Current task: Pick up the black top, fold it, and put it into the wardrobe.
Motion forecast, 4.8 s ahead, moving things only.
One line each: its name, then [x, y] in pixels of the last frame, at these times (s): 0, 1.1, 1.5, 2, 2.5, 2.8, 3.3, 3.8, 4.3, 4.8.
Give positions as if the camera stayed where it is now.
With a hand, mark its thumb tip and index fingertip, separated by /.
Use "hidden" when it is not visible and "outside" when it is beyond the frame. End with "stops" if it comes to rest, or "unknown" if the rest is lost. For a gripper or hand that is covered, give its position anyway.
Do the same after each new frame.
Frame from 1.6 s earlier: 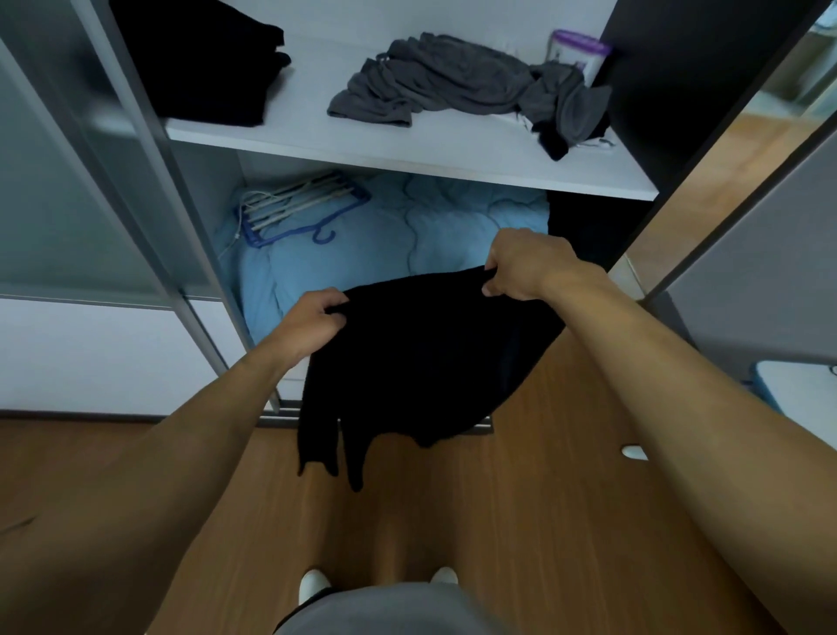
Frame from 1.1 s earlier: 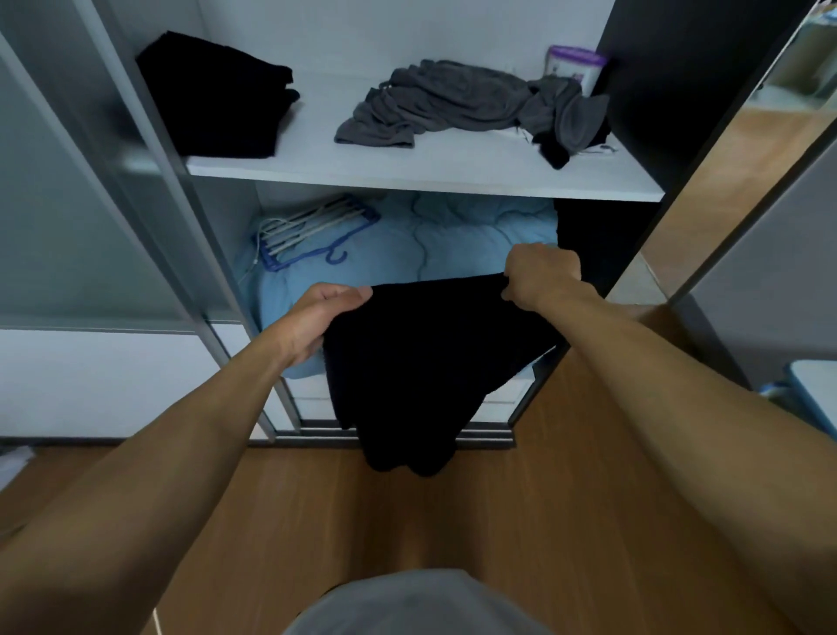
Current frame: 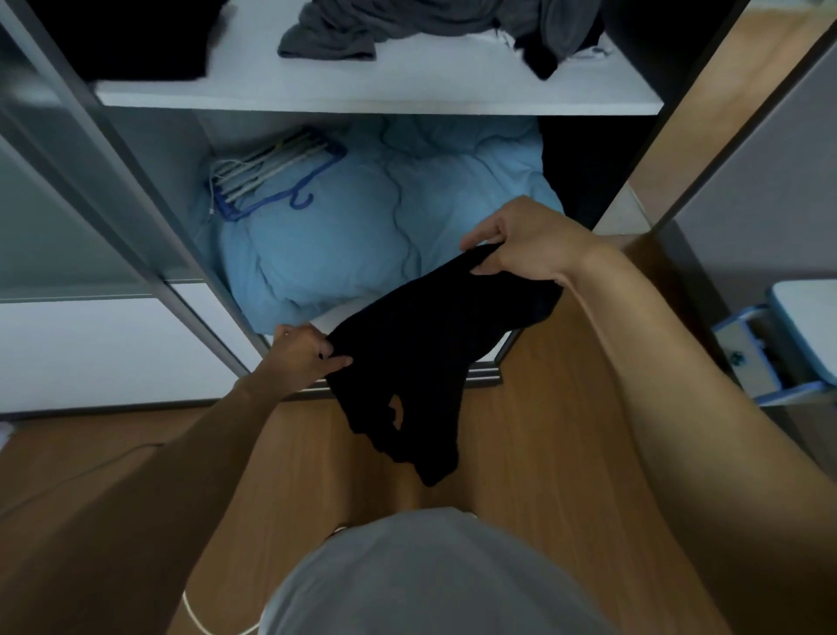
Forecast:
black top: [425, 340] [431, 327] [426, 366] [417, 377] [421, 343] [436, 338] [416, 357] [416, 329] [416, 349] [403, 366]
left hand: [346, 359]/[311, 371] [331, 310]/[321, 328] [326, 298]/[324, 312] [352, 299]/[349, 305] [373, 305]/[400, 308] [424, 348]/[425, 335] [407, 289]/[421, 292] [410, 278]/[416, 285] [402, 259]/[421, 270] [399, 287]/[405, 306]
right hand: [474, 269]/[457, 246] [468, 276]/[467, 281] [456, 312]/[442, 315] [397, 348]/[394, 335] [371, 277]/[388, 291] [405, 244]/[403, 235] [471, 305]/[435, 344] [473, 303]/[469, 306] [470, 334]/[440, 339] [413, 354]/[412, 331]

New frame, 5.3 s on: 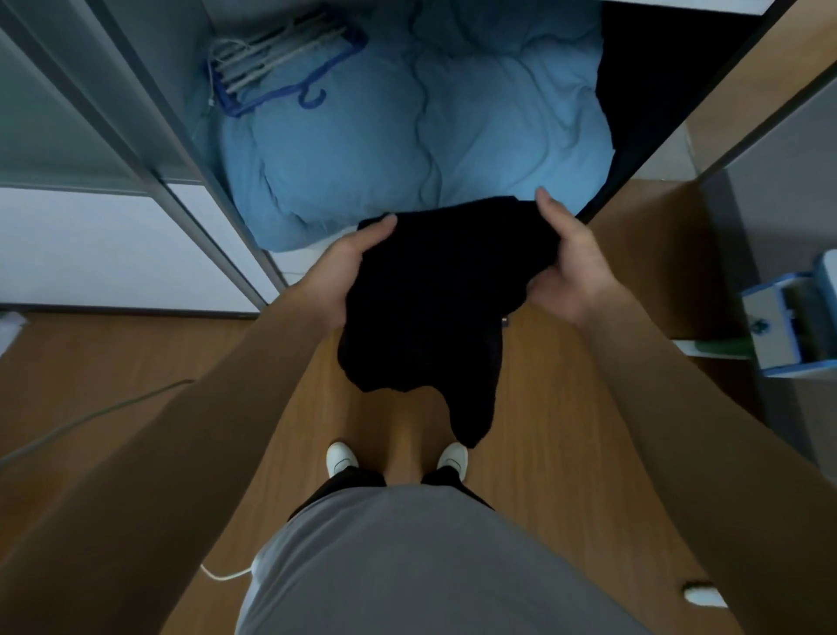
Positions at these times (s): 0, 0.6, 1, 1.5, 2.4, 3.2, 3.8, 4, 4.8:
black top: [434, 295] [432, 302] [424, 307] [419, 300] [420, 281] [343, 286] [352, 307] [340, 298] [242, 10]
left hand: [405, 221]/[423, 237] [395, 253]/[406, 258] [384, 241]/[387, 247] [368, 238]/[353, 212] [377, 281]/[386, 256] [290, 212]/[314, 228] [297, 322]/[303, 250] [288, 294]/[301, 233] outside
right hand: [524, 195]/[490, 211] [470, 258]/[463, 261] [488, 259]/[503, 223] [476, 286]/[490, 296] [485, 245]/[450, 230] [408, 284]/[397, 268] [403, 271]/[399, 259] [377, 246]/[383, 238] outside

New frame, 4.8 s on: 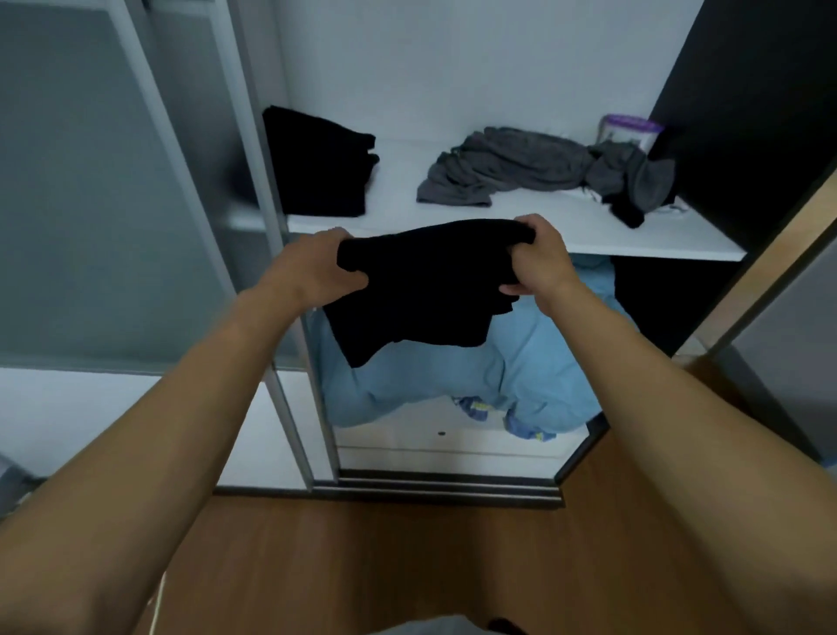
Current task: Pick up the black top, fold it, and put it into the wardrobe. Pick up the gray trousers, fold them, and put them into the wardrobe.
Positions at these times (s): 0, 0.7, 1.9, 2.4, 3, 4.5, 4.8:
black top: [425, 281] [408, 111] [299, 140] [281, 152] [302, 146] stops
gray trousers: [536, 164] [536, 164] [536, 164] [536, 164] [536, 164] [583, 104] [593, 113]
left hand: [362, 278]/[357, 253] [362, 131]/[363, 94] [291, 145]/[265, 113] [315, 142]/[286, 132] [323, 154]/[303, 139] [529, 114]/[533, 156] [543, 142]/[542, 137]
right hand: [517, 247]/[501, 227] [484, 74]/[456, 66] [328, 92]/[323, 87] [288, 112]/[284, 117] [383, 137]/[376, 137] [586, 121]/[581, 115] [580, 163]/[578, 170]

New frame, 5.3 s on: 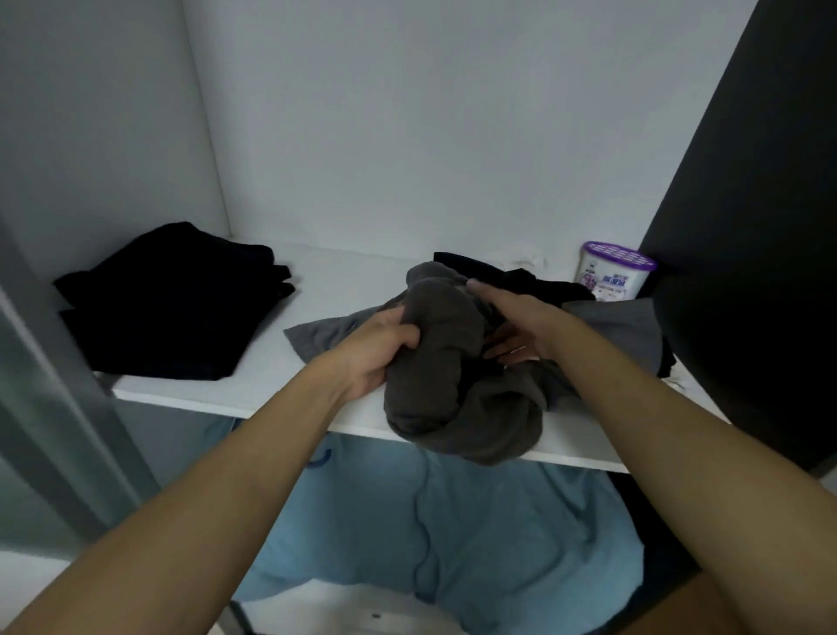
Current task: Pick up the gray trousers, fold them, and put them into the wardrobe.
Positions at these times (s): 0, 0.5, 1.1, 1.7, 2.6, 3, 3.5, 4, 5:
gray trousers: [458, 367] [117, 610] hidden hidden hidden hidden hidden hidden hidden
left hand: [415, 351]/[445, 323] [315, 434]/[342, 448] outside outside outside outside outside outside outside
right hand: [463, 285]/[475, 316] [396, 462]/[410, 465] outside unknown

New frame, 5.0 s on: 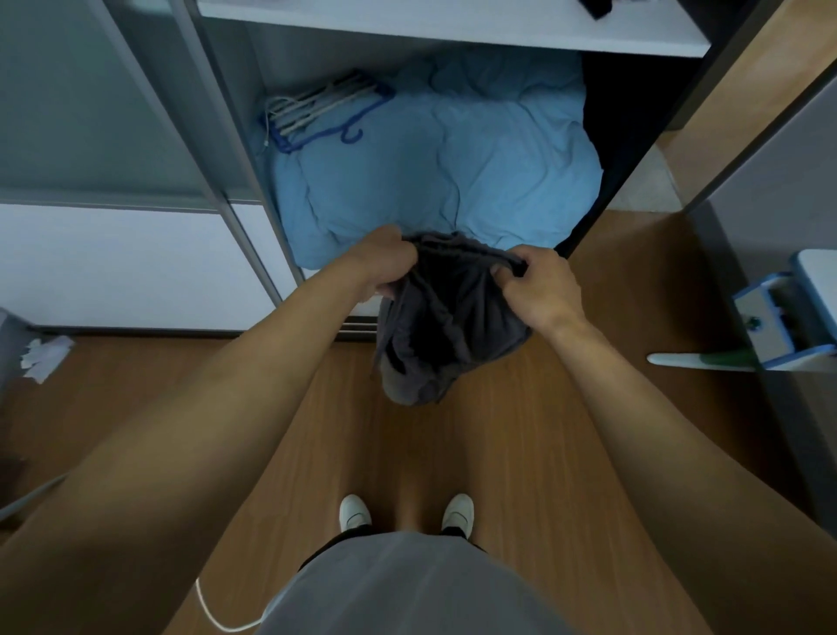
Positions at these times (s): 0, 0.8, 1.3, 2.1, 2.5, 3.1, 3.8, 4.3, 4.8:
gray trousers: [445, 314] [424, 335] [437, 297] [471, 274] [476, 287] [466, 293] [460, 313] [473, 317] [474, 329]
left hand: [408, 261]/[425, 262] [427, 263]/[440, 248] [387, 224]/[389, 225] [453, 141]/[456, 138] [461, 218]/[461, 205] [382, 187]/[424, 215] [416, 200]/[435, 224] [436, 290]/[438, 291] [441, 240]/[464, 255]
right hand: [495, 266]/[491, 269] [416, 315]/[441, 271] [487, 269]/[480, 237] [528, 183]/[515, 187] [524, 192]/[515, 203] [518, 222]/[495, 226] [514, 281]/[507, 271] [532, 241]/[503, 243] [552, 282]/[502, 288]

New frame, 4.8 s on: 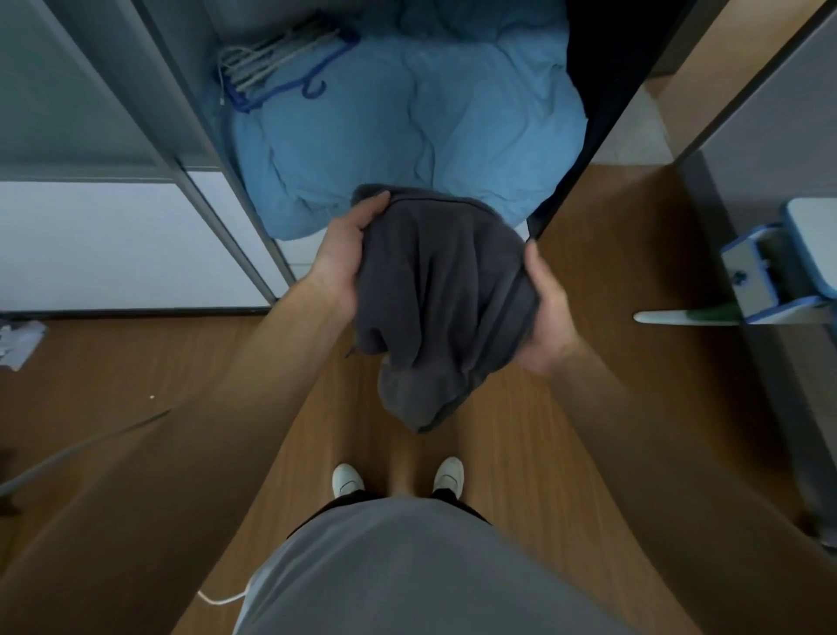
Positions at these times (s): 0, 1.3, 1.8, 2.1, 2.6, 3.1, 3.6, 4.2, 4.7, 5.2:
gray trousers: [438, 299] [410, 299] [416, 317] [427, 337] [379, 285] [378, 309] [389, 318] [394, 277] [402, 290] [397, 274]
left hand: [397, 201]/[422, 217] [368, 213]/[400, 221] [376, 253]/[397, 276] [390, 241]/[391, 255] [343, 227]/[358, 233] [344, 225]/[335, 216] [330, 247]/[320, 219] [377, 244]/[375, 204] [343, 247]/[336, 224] [348, 212]/[359, 187]
right hand: [521, 243]/[470, 252] [458, 285]/[453, 272] [459, 260]/[434, 245] [469, 280]/[461, 276] [445, 258]/[447, 241] [428, 258]/[415, 233] [411, 254]/[399, 231] [436, 271]/[454, 216] [460, 234]/[460, 217] [472, 206]/[473, 186]

